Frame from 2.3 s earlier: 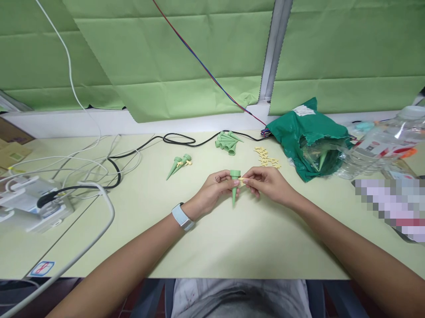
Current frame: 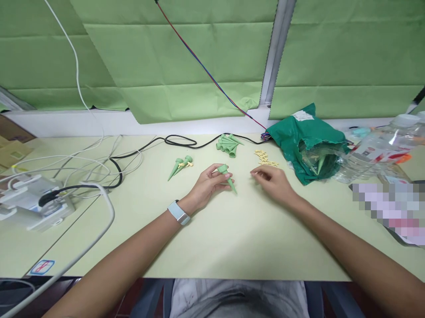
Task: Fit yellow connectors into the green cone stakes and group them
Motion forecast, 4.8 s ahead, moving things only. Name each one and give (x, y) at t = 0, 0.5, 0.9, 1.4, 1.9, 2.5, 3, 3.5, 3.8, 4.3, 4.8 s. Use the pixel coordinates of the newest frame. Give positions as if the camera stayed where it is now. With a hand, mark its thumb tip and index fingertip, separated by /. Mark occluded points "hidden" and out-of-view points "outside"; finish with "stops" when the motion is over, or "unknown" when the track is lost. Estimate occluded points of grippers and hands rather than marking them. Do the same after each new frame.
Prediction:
green cone stake: (226, 176) (232, 163) (239, 140) (232, 140) hidden hidden hidden hidden hidden hidden hidden
green cone stake: (185, 163) (185, 163) (185, 163) (185, 163) (186, 163) (219, 175) (227, 182) (228, 183) (224, 182) stops
yellow connector: (190, 164) (190, 164) (190, 164) (190, 164) (204, 169) (224, 177) (234, 182) (234, 179) (231, 181) stops
left hand: (230, 175)/(228, 169) (232, 179)/(227, 167) (228, 180)/(227, 173) (229, 181)/(228, 177) (206, 170)/(205, 173) (212, 166)/(212, 162) (228, 177)/(229, 172) (231, 179)/(226, 172) (231, 180)/(228, 172) (233, 184)/(230, 176) (232, 184)/(229, 176)
right hand: (253, 174)/(252, 175) (243, 172)/(240, 171) (247, 143)/(248, 143) (240, 140)/(237, 140) (193, 164)/(184, 158) (224, 180)/(218, 167) (233, 187)/(229, 170) (232, 186)/(232, 175) (232, 182)/(233, 182) (232, 185)/(233, 187) (234, 186)/(233, 188)

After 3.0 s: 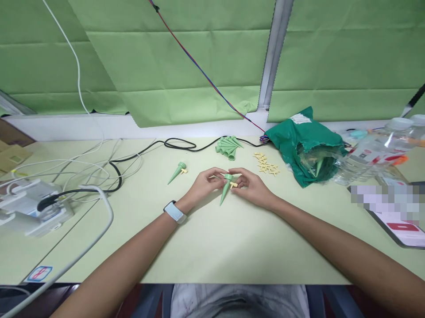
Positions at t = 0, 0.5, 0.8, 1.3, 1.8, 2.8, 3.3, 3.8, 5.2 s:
small yellow pin: hidden hidden hidden hidden hidden (234, 184) (233, 186) (232, 184) (270, 152)
right hand: (232, 190)/(228, 173) (231, 189)/(232, 178) (232, 185)/(233, 185) (232, 188)/(232, 190) (234, 189)/(233, 191) (235, 187)/(233, 187) (234, 188)/(232, 186) (235, 187)/(232, 187) (270, 153)/(271, 154)

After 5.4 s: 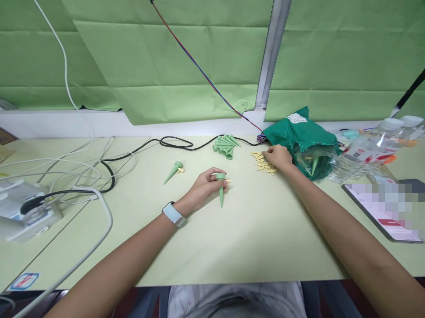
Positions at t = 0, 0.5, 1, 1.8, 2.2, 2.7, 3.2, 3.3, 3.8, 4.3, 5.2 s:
green cone stake: (220, 185) (223, 184) (228, 186) (228, 182) (228, 183) (218, 177) (219, 180) (219, 180) (223, 182) (227, 174) (229, 149)
yellow connector: (228, 181) (231, 180) (234, 180) (234, 179) (235, 179) (269, 157) (269, 164) (268, 164) hidden hidden hidden
left hand: (230, 183)/(225, 175) (230, 179)/(228, 175) (229, 182)/(230, 173) (231, 182)/(229, 172) (231, 181)/(229, 172) (219, 172)/(219, 166) (222, 175)/(221, 169) (222, 176)/(221, 169) (225, 178)/(223, 171) (226, 179)/(225, 167) (224, 184)/(227, 180)
right hand: (264, 153)/(267, 156) (231, 184)/(230, 181) (232, 182)/(234, 182) (233, 180)/(234, 180) (234, 179)/(234, 179) (269, 158)/(269, 158) (273, 164)/(270, 164) (273, 165)/(270, 164) (261, 167)/(256, 167) (234, 186)/(232, 184) (238, 151)/(235, 151)

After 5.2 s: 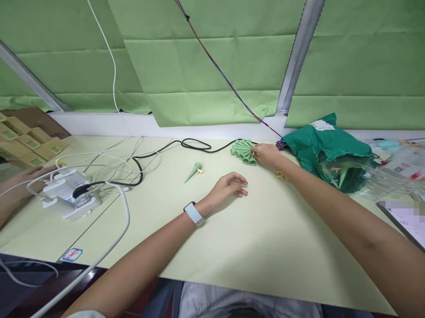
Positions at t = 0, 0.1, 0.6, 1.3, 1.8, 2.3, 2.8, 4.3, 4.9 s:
green cone stake: (194, 170) (194, 170) (211, 178) (243, 192) (248, 196) stops
yellow connector: (200, 170) (200, 170) (217, 177) (249, 189) (254, 194) stops
small yellow pin: hidden hidden hidden hidden (256, 193) (255, 198) (255, 197) (257, 195) (267, 187)
left hand: (243, 186)/(246, 183) (243, 186)/(246, 183) (209, 167)/(211, 159) (247, 184)/(245, 182) (256, 194)/(254, 195) (255, 198)/(252, 200) (255, 198)/(252, 198) (254, 195)/(252, 195) (255, 194)/(251, 195)
right hand: (256, 154)/(252, 154) (256, 154)/(252, 154) (268, 157)/(263, 156) (256, 191)/(253, 196) (257, 193)/(254, 202) (257, 200)/(252, 203) (256, 199)/(254, 199) (261, 197)/(257, 199) (268, 188)/(268, 188)

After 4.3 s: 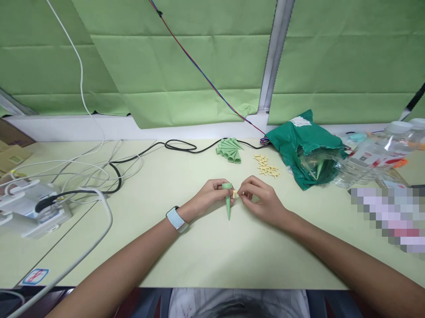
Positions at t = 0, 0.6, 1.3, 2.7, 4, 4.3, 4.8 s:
small yellow pin: (239, 193) (249, 185) (267, 158) hidden hidden hidden hidden
right hand: (243, 195)/(239, 198) (250, 185)/(250, 186) (269, 158)/(269, 159) (238, 197)/(239, 199) (238, 196)/(242, 201) (238, 195)/(242, 199) (240, 195)/(246, 200)

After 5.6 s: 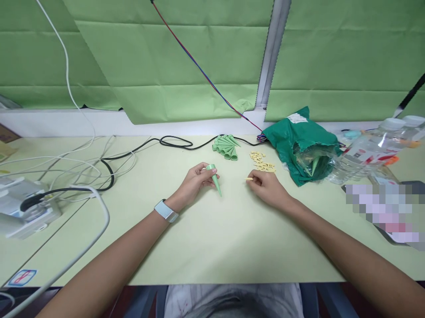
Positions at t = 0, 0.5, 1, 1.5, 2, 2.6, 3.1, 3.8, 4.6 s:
green cone stake: (214, 175) (215, 177) (215, 178) (224, 183) (241, 173) (234, 148) hidden hidden hidden
yellow connector: (250, 178) (266, 167) (268, 166) hidden hidden hidden hidden hidden hidden
left hand: (218, 171)/(214, 172) (219, 173)/(215, 175) (219, 173)/(215, 174) (228, 184)/(224, 178) (228, 184)/(229, 179) (227, 187)/(227, 181) (218, 182)/(224, 178) (217, 181)/(225, 177) (243, 158)/(248, 150)
right hand: (249, 181)/(250, 185) (267, 170)/(268, 173) (269, 169)/(268, 168) (238, 190)/(237, 188) (248, 166)/(243, 165) (242, 150)/(235, 145) (245, 172)/(236, 166) (257, 189)/(248, 190) (256, 187)/(248, 188)

